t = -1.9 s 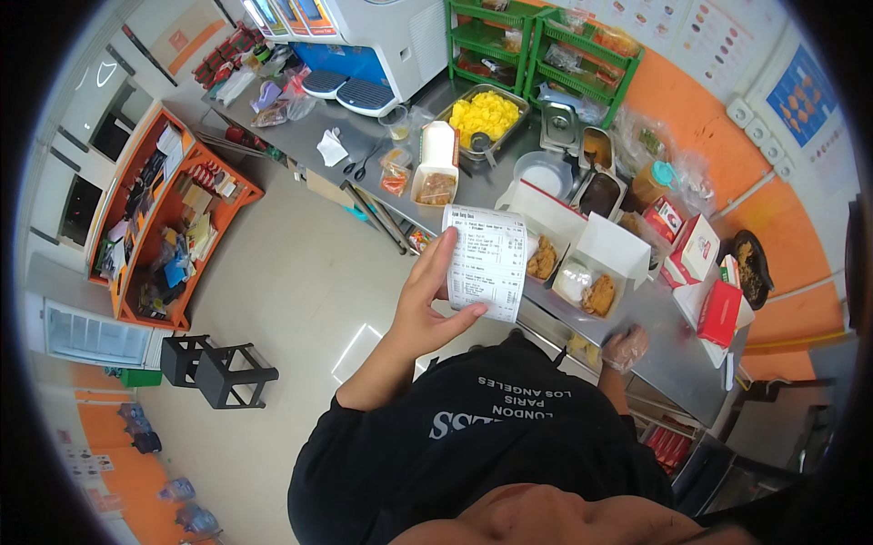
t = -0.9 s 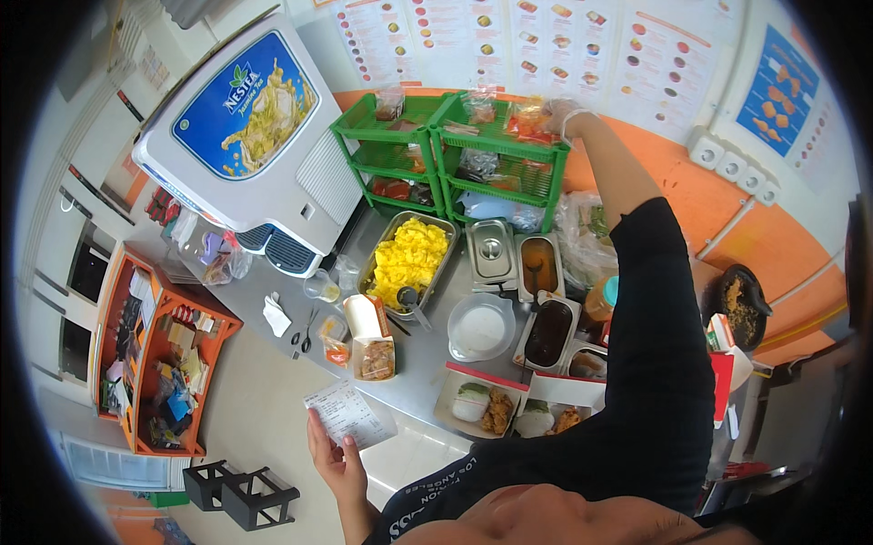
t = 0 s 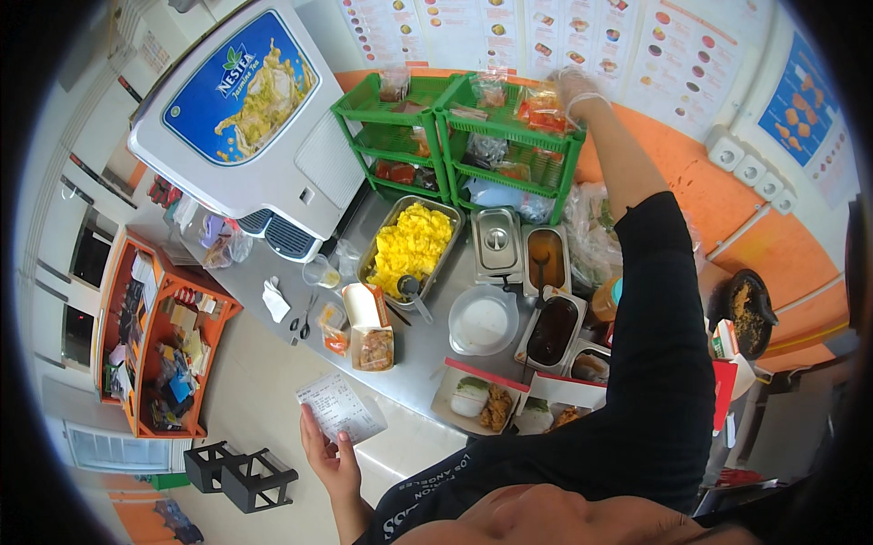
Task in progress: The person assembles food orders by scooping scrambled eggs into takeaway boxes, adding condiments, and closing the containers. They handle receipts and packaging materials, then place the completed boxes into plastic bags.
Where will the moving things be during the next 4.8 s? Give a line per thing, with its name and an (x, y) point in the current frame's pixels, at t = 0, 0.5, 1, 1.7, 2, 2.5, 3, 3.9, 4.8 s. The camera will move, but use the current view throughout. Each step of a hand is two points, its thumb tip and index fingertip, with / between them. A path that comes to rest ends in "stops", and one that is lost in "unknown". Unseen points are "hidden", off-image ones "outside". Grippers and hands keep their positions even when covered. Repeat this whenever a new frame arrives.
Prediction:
white printed receipt: (341, 407) (350, 409) (347, 423) (359, 424) (369, 436) (374, 461) (363, 461) (279, 451) (270, 323)
left hand: (341, 430)/(301, 405) (349, 433)/(311, 408) (346, 444)/(306, 419) (341, 442)/(322, 406) (348, 454)/(340, 417) (342, 473)/(352, 429) (333, 475)/(339, 430) (261, 466)/(264, 427) (256, 333)/(259, 309)
right hand: (562, 93)/(553, 78) (566, 112)/(569, 99) (549, 105)/(553, 93) (561, 412)/(562, 405) (536, 421)/(538, 405) (528, 443)/(530, 408) (525, 439)/(538, 412) (452, 369)/(447, 351) (439, 303)/(449, 294)

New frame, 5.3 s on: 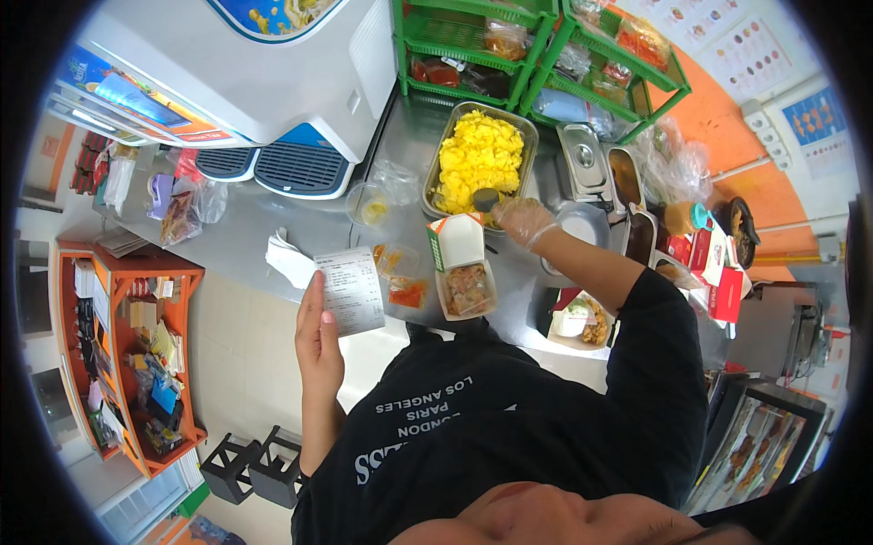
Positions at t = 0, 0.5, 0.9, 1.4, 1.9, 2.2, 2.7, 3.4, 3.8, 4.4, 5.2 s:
white printed receipt: (349, 290) (330, 306) (334, 306) (339, 306) (340, 300) (343, 302) (398, 318) (510, 352) (548, 362) (553, 365) (417, 330)
dark measuring scoop: (486, 200) (497, 212) (488, 213) (484, 216) (480, 228) (494, 236) (560, 194) (624, 343) (620, 326) (654, 333) (515, 195)
steel tray of scrambled eggs: (480, 161) (480, 161) (480, 161) (480, 161) (478, 183) (480, 192) (475, 178) stops
left hand: (326, 311)/(319, 275) (309, 326)/(298, 292) unknown
right hand: (509, 218)/(506, 212) (524, 215)/(520, 213) (514, 205)/(513, 208) (502, 230)/(500, 228) (500, 224)/(499, 224) (515, 221)/(507, 221) (584, 204)/(580, 205) (618, 360)/(615, 356) (599, 359)/(613, 339) (634, 360)/(640, 345) (535, 212)/(532, 208)

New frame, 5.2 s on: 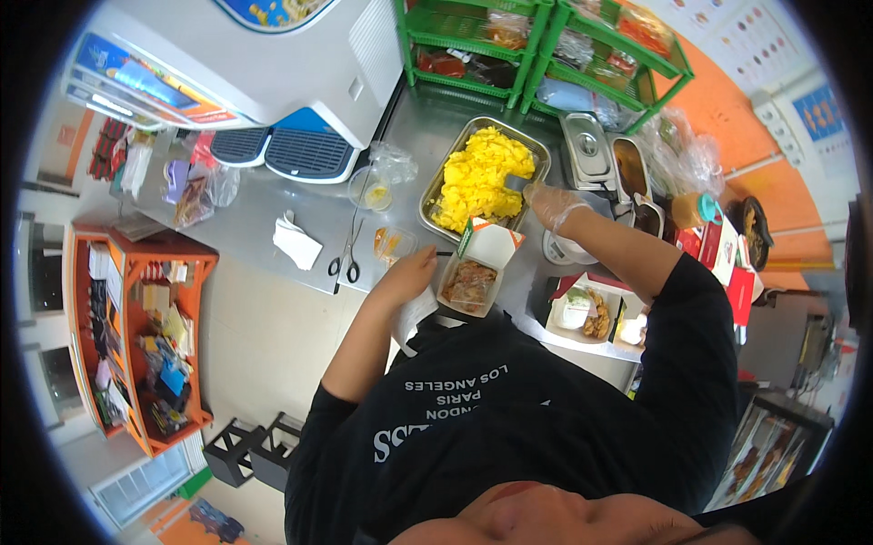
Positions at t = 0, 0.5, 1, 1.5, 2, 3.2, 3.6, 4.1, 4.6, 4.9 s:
white printed receipt: (413, 313) (440, 288) (442, 286) (447, 281) (451, 283) (445, 280) (438, 276) (397, 267) (412, 278) (485, 271)
dark measuring scoop: (516, 183) (508, 189) (502, 193) (501, 199) (495, 204) (482, 202) (497, 179) (645, 266) (625, 321) (627, 321)
left hand: (435, 262)/(435, 249) (457, 238)/(457, 240) (470, 242)/(468, 247) (483, 253)/(472, 234) (486, 253)/(473, 236) (480, 247)/(470, 231) (467, 241)/(464, 230) (408, 231)/(414, 221) (398, 263)/(403, 246) (465, 247)/(489, 215)
right hand: (537, 201)/(534, 197) (535, 204)/(529, 197) (535, 209)/(527, 205) (532, 216)/(523, 212) (526, 211)/(512, 209) (511, 211)/(496, 208) (529, 189)/(516, 180) (670, 302)/(664, 286) (609, 359)/(622, 338) (607, 364)/(622, 338)

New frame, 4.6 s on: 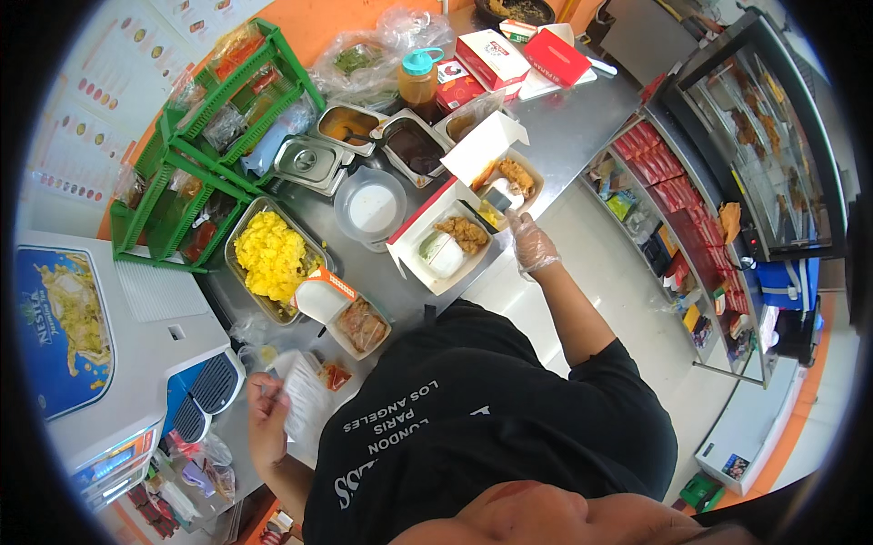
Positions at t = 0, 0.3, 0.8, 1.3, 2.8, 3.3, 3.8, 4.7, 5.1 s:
white printed receipt: (303, 394) (283, 368) (246, 374) (240, 392) (246, 371) (366, 354) (361, 353) (351, 351) (350, 353)
dark measuring scoop: (496, 200) (499, 197) (531, 178) (527, 174) (273, 227) (300, 284) (322, 269) (305, 284) (292, 275)
left hand: (285, 397)/(275, 386) (247, 381)/(249, 339) (212, 439)/(205, 333) (213, 454)/(201, 350) (254, 383)/(236, 373) (326, 311)/(334, 310) (344, 304)/(342, 303) (332, 302)/(331, 304) (333, 305)/(328, 305)
right hand: (523, 236)/(512, 212) (530, 239)/(514, 211) (545, 206)/(540, 188) (545, 195)/(537, 180) (314, 203)/(292, 209) (318, 268)/(317, 266) (341, 250)/(339, 252) (323, 264)/(315, 275) (305, 249)/(296, 258)

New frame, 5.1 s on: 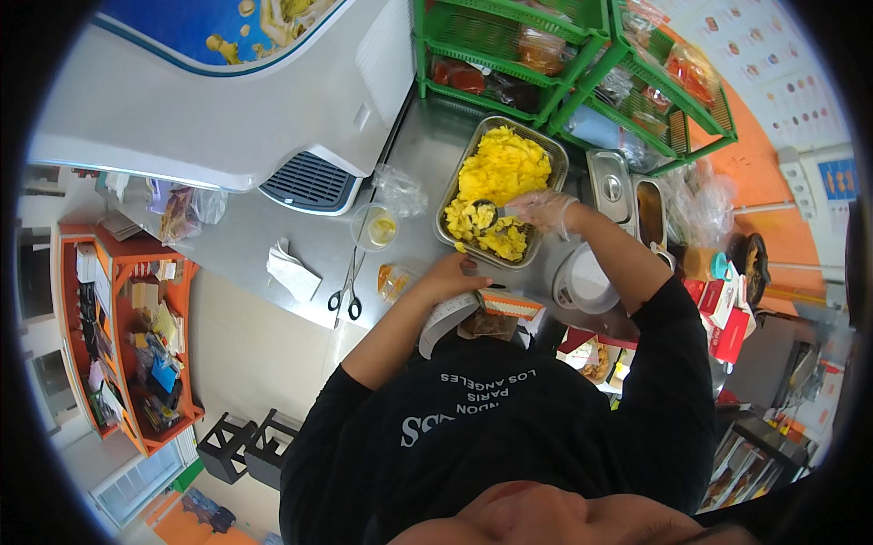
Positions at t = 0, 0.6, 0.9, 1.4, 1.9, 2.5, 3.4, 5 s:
white printed receipt: (445, 319) (422, 316) (434, 294) (452, 279) (493, 375) (476, 356) (442, 307) (437, 301)
dark measuring scoop: (484, 213) (591, 261) (622, 303) (638, 374) (585, 370) (595, 372) (487, 209) (519, 213)
left hand: (490, 284)/(473, 265) (440, 272)/(429, 260) (451, 253)/(435, 246) (490, 238)/(471, 218) (532, 364)/(538, 359) (468, 343)/(484, 294) (462, 271)/(451, 250) (452, 267)/(445, 249)
right hand: (521, 219)/(504, 209) (616, 266)/(606, 250) (637, 306)/(633, 288) (627, 372)/(623, 358) (560, 387)/(568, 368) (564, 384)/(577, 366) (518, 215)/(502, 203) (546, 213)/(534, 207)

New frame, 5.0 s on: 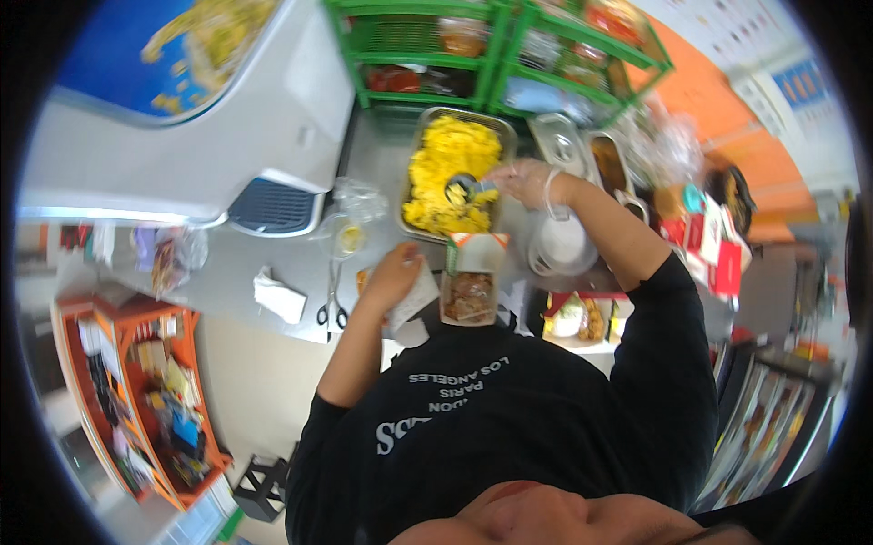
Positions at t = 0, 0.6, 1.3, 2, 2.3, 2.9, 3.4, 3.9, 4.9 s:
white printed receipt: (415, 296) (412, 295) (400, 343) (340, 409) (382, 381) (454, 355) (447, 337) (525, 349) (590, 344)
dark measuring scoop: (461, 189) (581, 320) (562, 310) (444, 284) (444, 284) hidden hidden hidden hidden
white takeaway box with chicken and rice: (621, 320) (621, 320) (621, 320) (621, 320) (621, 320) (621, 320) (621, 320) (621, 320) (657, 348)
left hand: (420, 259)/(412, 245) (394, 265)/(415, 254) (316, 367)/(376, 286) (272, 448)/(311, 343) (300, 416)/(356, 313) (375, 398)/(439, 305) (429, 349)/(433, 303) (508, 366)/(514, 318) (582, 360)/(586, 317)
right hand: (497, 186)/(486, 183) (571, 345)/(573, 322) (583, 297)/(574, 275) (504, 188)/(508, 176) (540, 221)/(530, 204) (597, 300)/(587, 276) (665, 302)/(683, 286) (667, 324)/(674, 321) (641, 353)/(643, 337)

